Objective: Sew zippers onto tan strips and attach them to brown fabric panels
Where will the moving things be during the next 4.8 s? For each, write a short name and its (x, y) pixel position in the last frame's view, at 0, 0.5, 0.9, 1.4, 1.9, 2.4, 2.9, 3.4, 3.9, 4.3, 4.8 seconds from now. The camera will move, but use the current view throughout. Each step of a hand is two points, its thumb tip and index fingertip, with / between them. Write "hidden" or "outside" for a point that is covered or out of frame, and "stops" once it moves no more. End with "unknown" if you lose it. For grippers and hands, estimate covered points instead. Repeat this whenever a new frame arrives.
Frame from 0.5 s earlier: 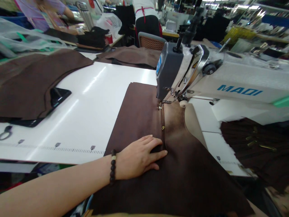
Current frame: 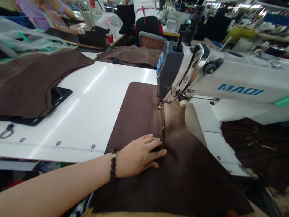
brown fabric panel: (167, 154) (167, 153) (165, 150) (164, 148) (163, 146) (164, 141) (160, 134) (157, 126) (156, 121) stops
tan strip with zipper: (193, 124) (193, 123) (194, 123) (193, 122) (192, 121) (192, 120) (190, 114) (190, 108) hidden hidden hidden
left hand: (161, 167)/(168, 153) (160, 168)/(167, 154) (160, 168)/(167, 154) (160, 169)/(167, 153) (161, 168)/(168, 152) (161, 158)/(167, 144) (161, 145)/(166, 134) (160, 132)/(165, 124) (159, 126)/(163, 119) (158, 126)/(161, 121) (162, 130)/(164, 121)

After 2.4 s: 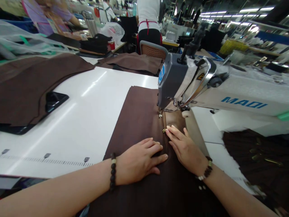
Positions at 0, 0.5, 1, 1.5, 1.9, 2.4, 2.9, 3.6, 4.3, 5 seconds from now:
brown fabric panel: (165, 154) (161, 146) (157, 136) (156, 131) (155, 128) (156, 128) (157, 126) (153, 117) (153, 115) (155, 115)
tan strip with zipper: (194, 131) (193, 124) (192, 118) hidden hidden hidden hidden hidden hidden hidden
left hand: (162, 173)/(169, 157) (162, 158)/(167, 145) (160, 143)/(166, 134) (160, 136)/(164, 129) (159, 136)/(161, 131) (163, 141)/(165, 131) (162, 140)/(165, 131) (162, 131)/(164, 124) (162, 128)/(157, 125) (159, 126)/(160, 122)
right hand: (172, 141)/(164, 131) (170, 131)/(164, 123) (169, 122)/(164, 116) (169, 119)/(166, 120) (166, 118)/(166, 119) (165, 119)/(164, 120) (165, 118)/(164, 120) (169, 120)/(165, 121) (169, 120)/(166, 119) (166, 117)/(167, 117)

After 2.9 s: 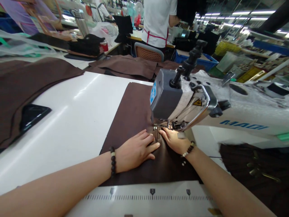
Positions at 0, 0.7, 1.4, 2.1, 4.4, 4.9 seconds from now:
brown fabric panel: (151, 140) (148, 128) (148, 125) (149, 126) (188, 139) (191, 140)
left hand: (156, 158)/(160, 146) (157, 148)/(159, 138) (157, 144)/(151, 139) (154, 142)/(155, 136) (147, 141)/(152, 137) (154, 139)/(154, 140)

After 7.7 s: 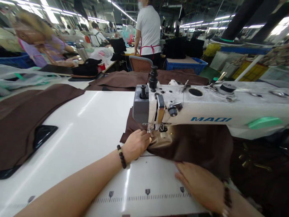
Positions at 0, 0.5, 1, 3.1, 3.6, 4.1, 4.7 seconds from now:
brown fabric panel: (187, 143) (182, 144) (179, 150) (175, 147) (175, 147) (174, 147) (177, 146)
left hand: (152, 141)/(149, 144) (150, 155)/(147, 147) (154, 159)/(148, 141) (155, 150)/(147, 133) (155, 150)/(147, 134) (155, 150)/(147, 135) (155, 151)/(148, 132)
right hand: (177, 181)/(169, 173) (157, 149)/(153, 142) (155, 151)/(151, 140) unknown

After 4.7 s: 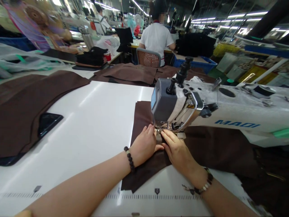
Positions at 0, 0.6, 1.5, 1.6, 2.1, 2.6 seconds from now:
brown fabric panel: (187, 146) (188, 145) (187, 145) (188, 146) (176, 173) (170, 171)
left hand: (163, 149)/(157, 130) (163, 148)/(157, 128) (163, 145)/(157, 128) (162, 145)/(157, 128) (155, 143)/(155, 139) (157, 149)/(160, 140)
right hand: (165, 143)/(160, 132) (165, 141)/(160, 132) (164, 140)/(160, 131) (165, 140)/(163, 130) (170, 150)/(161, 142) (166, 152)/(159, 140)

